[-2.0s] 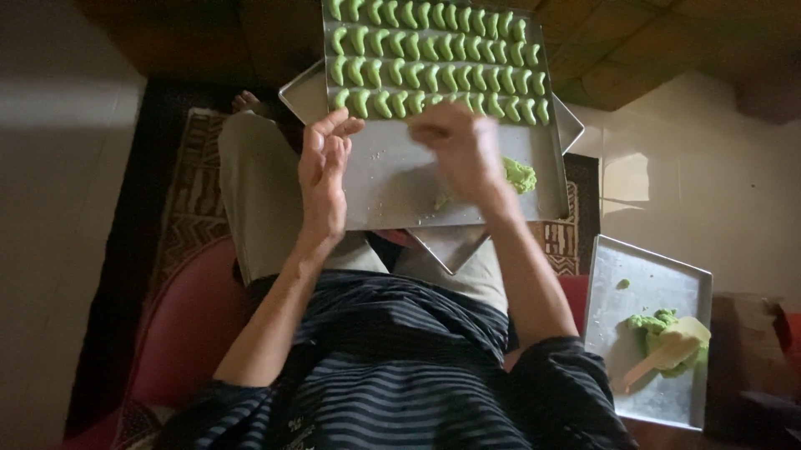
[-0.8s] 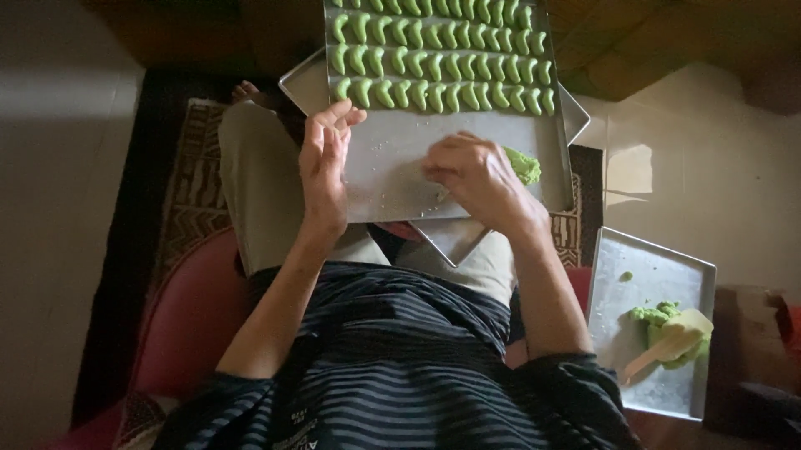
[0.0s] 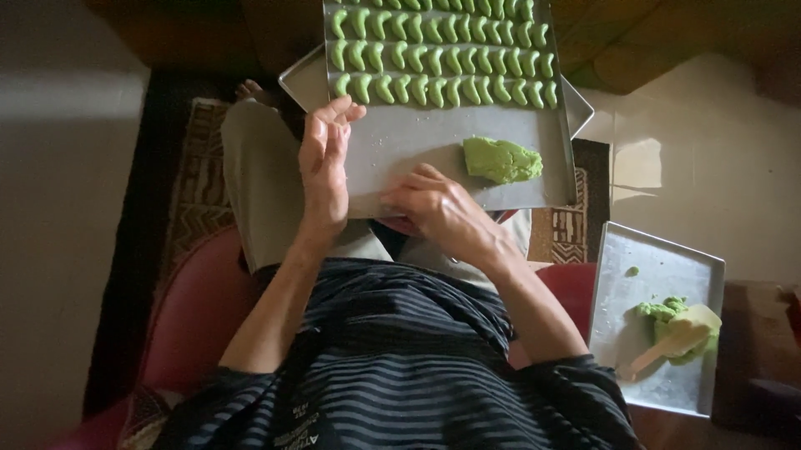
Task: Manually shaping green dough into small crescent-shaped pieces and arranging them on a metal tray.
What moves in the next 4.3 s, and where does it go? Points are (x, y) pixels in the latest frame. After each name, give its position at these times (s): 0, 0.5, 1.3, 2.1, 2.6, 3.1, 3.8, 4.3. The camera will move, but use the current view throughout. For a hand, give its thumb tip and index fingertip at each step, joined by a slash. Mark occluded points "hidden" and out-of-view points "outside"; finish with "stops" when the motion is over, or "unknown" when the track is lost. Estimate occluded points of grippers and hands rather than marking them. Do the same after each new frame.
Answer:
small green dough piece: hidden hidden (419, 163) hidden hidden (455, 159) (464, 155) (470, 152)
left hand: (334, 123)/(351, 101) (340, 127)/(354, 103) (397, 92)/(441, 75) (386, 72)/(447, 47) (421, 90)/(476, 82) (423, 92)/(490, 81) (469, 147)/(477, 142) (465, 149)/(471, 141)
right hand: (384, 218)/(386, 214) (434, 207)/(421, 207) (428, 177)/(422, 156) (442, 231)/(425, 153) (433, 231)/(426, 144) (457, 166)/(456, 132) (479, 150)/(483, 140) (510, 155)/(509, 144)

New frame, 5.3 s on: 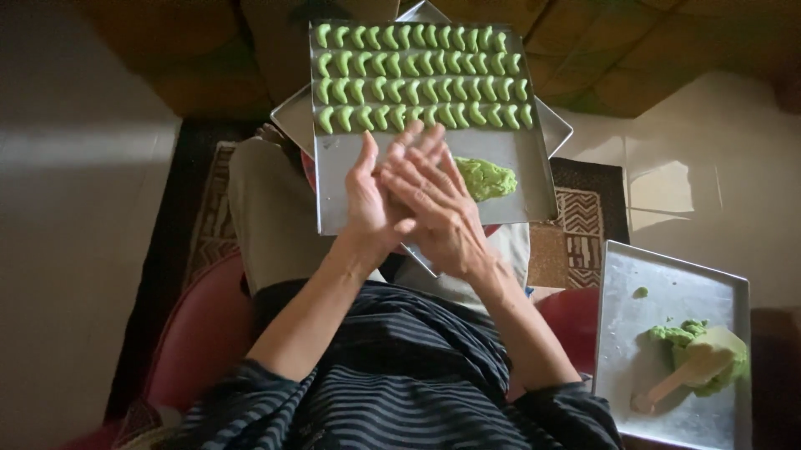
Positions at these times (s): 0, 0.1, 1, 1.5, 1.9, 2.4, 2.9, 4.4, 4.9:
small green dough piece: hidden hidden hidden (394, 185) (408, 162) (386, 163) (368, 161) (323, 152) (323, 152)
left hand: (363, 131)/(416, 119) (346, 123)/(410, 110) (338, 123)/(406, 104) (348, 120)/(418, 107) (390, 162)/(404, 172) (367, 167)/(383, 168) (357, 169)/(363, 154) (272, 143)/(272, 123) (372, 180)/(376, 161)
right hand: (391, 234)/(381, 170) (398, 248)/(375, 180) (408, 258)/(371, 186) (390, 194)/(388, 169) (406, 168)/(405, 149) (384, 163)/(383, 151) (363, 161)/(356, 150) (349, 125)/(336, 125) (435, 181)/(441, 168)

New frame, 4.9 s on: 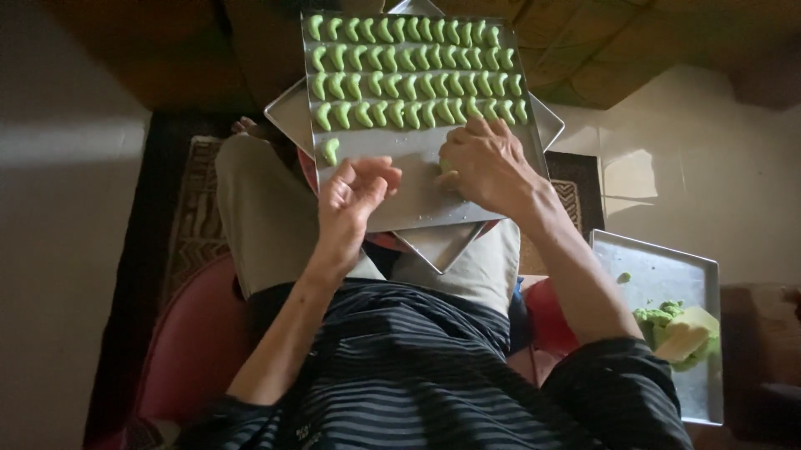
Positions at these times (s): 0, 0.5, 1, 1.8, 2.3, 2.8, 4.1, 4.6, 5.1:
small green dough piece: hidden hidden hidden hidden (459, 147) (420, 164) (412, 155) hidden hidden
left hand: (387, 180)/(389, 160) (389, 184)/(392, 168) (389, 183)/(392, 168) (405, 190)/(411, 174) (398, 183)/(411, 171) (416, 160)/(428, 146) (417, 159)/(439, 169) (377, 142)/(433, 139) (327, 132)/(407, 114)
right hand: (444, 178)/(449, 165) (442, 182)/(449, 184) (449, 162)/(452, 156) (452, 181)/(448, 168) (461, 148)/(455, 140) (420, 161)/(418, 154) (417, 154)/(410, 159) (407, 168)/(393, 156) (387, 251)/(372, 175)

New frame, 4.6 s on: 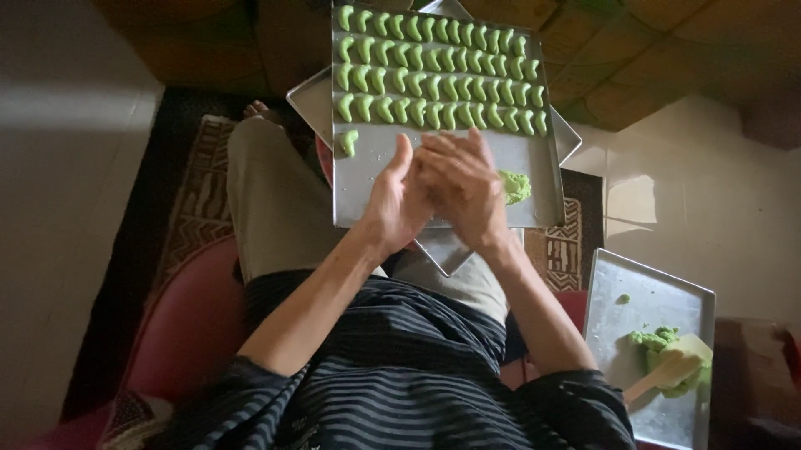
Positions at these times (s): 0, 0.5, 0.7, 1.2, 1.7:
left hand: (399, 137)/(455, 140) (351, 122)/(432, 113) (373, 128)/(441, 119) (337, 100)/(406, 84) (384, 130)/(447, 121)
right hand: (427, 166)/(415, 153) (401, 247)/(393, 169) (397, 250)/(387, 169) (406, 274)/(382, 185) (409, 246)/(399, 158)

